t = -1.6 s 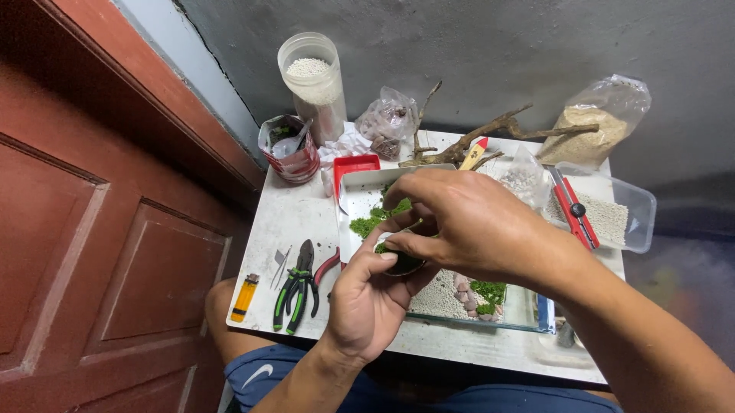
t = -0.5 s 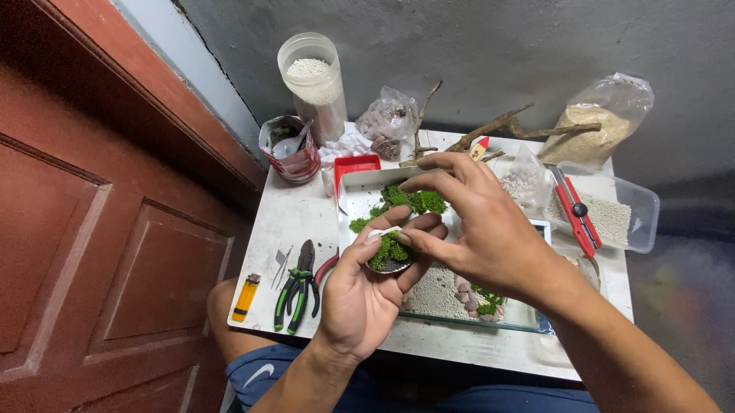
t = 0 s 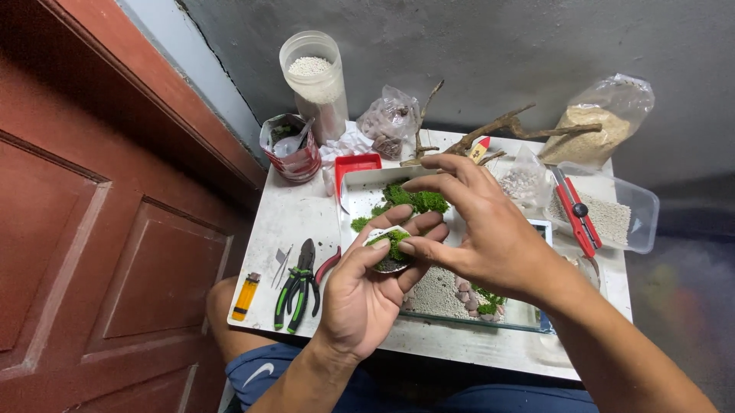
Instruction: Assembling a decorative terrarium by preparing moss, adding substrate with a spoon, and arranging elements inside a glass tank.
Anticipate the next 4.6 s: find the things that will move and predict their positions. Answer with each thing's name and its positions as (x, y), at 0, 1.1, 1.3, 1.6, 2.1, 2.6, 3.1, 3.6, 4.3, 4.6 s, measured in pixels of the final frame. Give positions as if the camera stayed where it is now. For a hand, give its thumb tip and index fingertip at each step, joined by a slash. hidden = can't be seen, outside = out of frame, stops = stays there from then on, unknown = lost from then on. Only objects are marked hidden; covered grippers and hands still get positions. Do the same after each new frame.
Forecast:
small white shell cup filled with moss: (388, 250) (392, 246) (391, 245) (391, 243) (349, 224) (295, 227) (316, 234) (349, 229) (384, 226) (387, 227)
left hand: (385, 243)/(407, 211) (375, 233)/(412, 204) (381, 236)/(411, 202) (382, 248)/(410, 203) (326, 209)/(368, 182) (263, 217)/(304, 185) (286, 222)/(326, 190) (323, 217)/(360, 187) (379, 224)/(390, 187) (379, 222)/(393, 187)
right hand: (403, 247)/(405, 190) (394, 235)/(398, 174) (398, 230)/(406, 169) (408, 231)/(417, 164) (458, 198)/(467, 149) (452, 219)/(450, 191) (419, 251)/(429, 238) (442, 210)/(437, 209) (436, 214)/(433, 213) (440, 206)/(441, 201)

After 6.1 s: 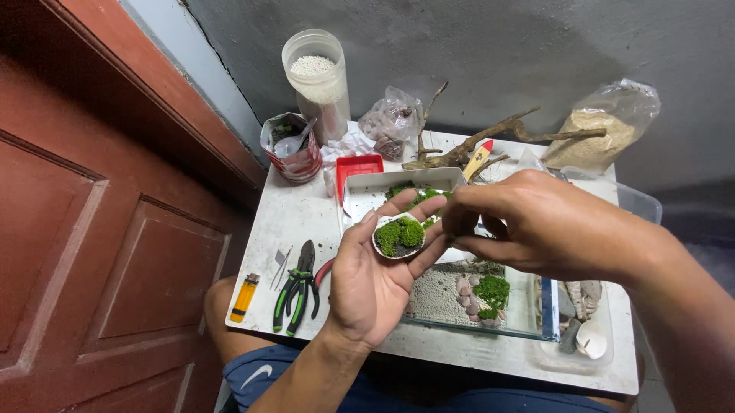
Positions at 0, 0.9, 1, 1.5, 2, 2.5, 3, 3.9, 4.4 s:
small white shell cup filled with moss: (399, 236) (396, 225) (396, 225) (402, 232) (407, 232) (406, 235) (417, 241) (417, 246) (421, 248)
small tuft of moss: (443, 220) (407, 238) (406, 238) (416, 240) hidden hidden hidden hidden hidden
left hand: (374, 214)/(416, 194) (396, 247)/(400, 182) (401, 247)/(400, 183) (398, 243)/(412, 186) (414, 246)/(415, 189) (407, 248)/(421, 193) (405, 241)/(427, 201) (422, 260)/(438, 204) (410, 228)/(443, 200)
right hand: (456, 249)/(459, 238) (411, 241)/(419, 238) (411, 243)/(420, 240) (429, 242)/(435, 227) (440, 233)/(445, 226) (455, 254)/(424, 218) (431, 252)/(431, 200) (439, 255)/(426, 222) (425, 263)/(418, 224)

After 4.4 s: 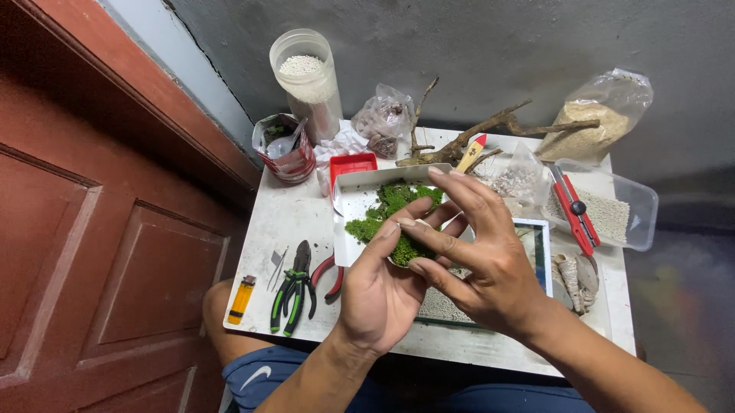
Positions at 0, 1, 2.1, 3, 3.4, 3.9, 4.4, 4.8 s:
small white shell cup filled with moss: (410, 247) (412, 244) (321, 229) (250, 249) (252, 251) (261, 264) (382, 279) (401, 265)
white paper tray of moss: (387, 206) (387, 206) (387, 206) (400, 207) (403, 150) (394, 217) (389, 217) (388, 223)
left hand: (398, 227)/(431, 198) (416, 259)/(436, 201) (308, 212)/(335, 182) (220, 240)/(255, 209) (228, 243)/(256, 210) (231, 254)/(269, 217) (361, 259)/(400, 234) (377, 241)/(423, 223)
right hand: (415, 262)/(406, 223) (431, 258)/(415, 227) (527, 219)/(530, 178) (440, 166)/(427, 169) (459, 102)/(442, 111) (428, 173)/(426, 193) (425, 183)/(424, 196) (450, 169)/(454, 146)

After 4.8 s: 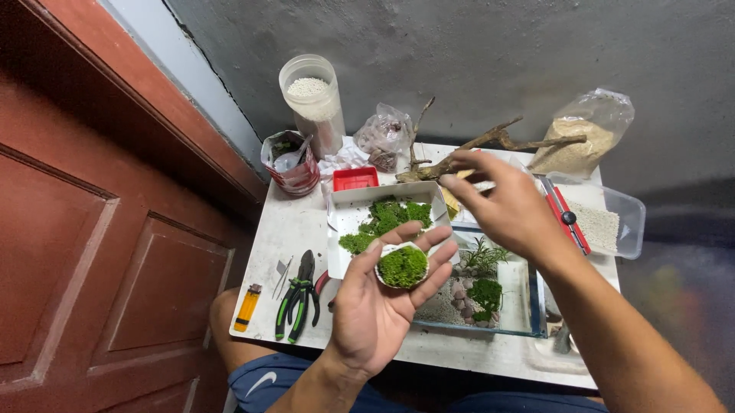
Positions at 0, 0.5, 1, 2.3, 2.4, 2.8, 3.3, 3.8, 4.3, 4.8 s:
small white shell cup filled with moss: (402, 266) (450, 282) (534, 264) (541, 264) (536, 262) (518, 270) (490, 245) (432, 198) (417, 193) (410, 189)
white paper tray of moss: (384, 220) (384, 220) (384, 220) (266, 213) (264, 223) (282, 228) (297, 217) stops
left hand: (380, 243)/(422, 228) (424, 249)/(469, 239) (364, 336)/(379, 268) (212, 209)/(216, 191) (213, 219)/(214, 208) (239, 223)/(237, 213) (290, 209)/(289, 192) (414, 163)/(455, 172) (396, 160)/(441, 173) (387, 159)/(433, 172)
right hand: (446, 179)/(451, 157) (454, 304)/(444, 253) (530, 294)/(536, 241) (537, 291)/(544, 249) (533, 288)/(539, 249) (514, 292)/(521, 254) (485, 267)/(493, 229) (436, 223)/(433, 179) (418, 244)/(419, 177) (490, 216)/(515, 134)

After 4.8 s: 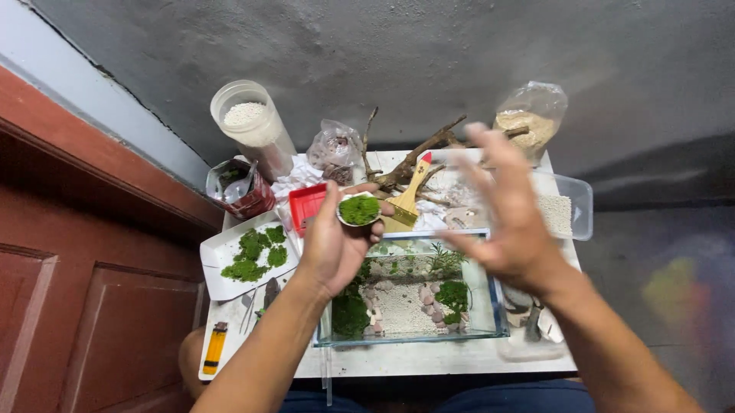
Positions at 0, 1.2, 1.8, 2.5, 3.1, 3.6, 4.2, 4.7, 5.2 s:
small white shell cup filled with moss: (358, 211) (345, 216) stops
left hand: (331, 183)/(379, 190) (314, 195)/(355, 187) stops
right hand: (433, 234)/(445, 149) (478, 174)/(483, 170) (486, 192)/(489, 194) (473, 187)/(474, 188) (483, 181)/(477, 178) (483, 189)/(482, 184) (478, 192)/(477, 181) (490, 228)/(480, 230) (482, 231)/(481, 230)

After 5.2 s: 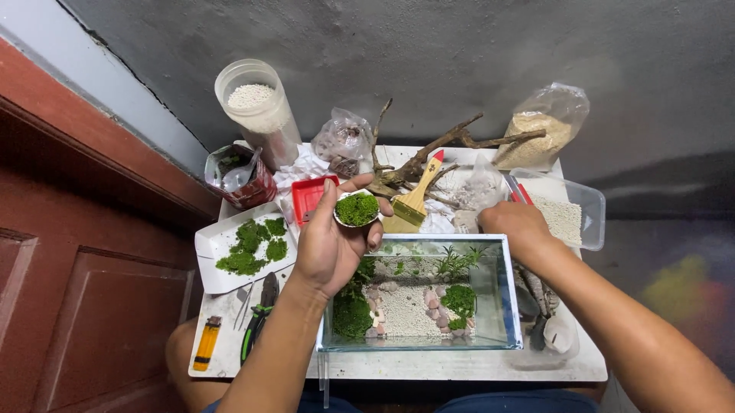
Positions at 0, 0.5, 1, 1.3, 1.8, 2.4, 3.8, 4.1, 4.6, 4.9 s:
small white shell cup filled with moss: (356, 209) (357, 210) (357, 209) (356, 210) (360, 210) (364, 216) stops
small cream pebble: hidden hidden hidden hidden (469, 195) hidden (375, 214) stops
left hand: (325, 184)/(366, 179) (325, 185)/(368, 179) (325, 184)/(368, 178) (324, 183)/(366, 178) (332, 182)/(378, 183) (344, 186)/(383, 196) (348, 186)/(385, 190) stops
right hand: (490, 234)/(489, 233) (500, 236)/(499, 235) (509, 245)/(502, 234) (507, 245)/(501, 229) (469, 202)/(471, 207) (374, 203)/(385, 214) (384, 199)/(380, 195) (385, 191)/(382, 187) (385, 197)/(386, 195) (384, 207)/(381, 201)

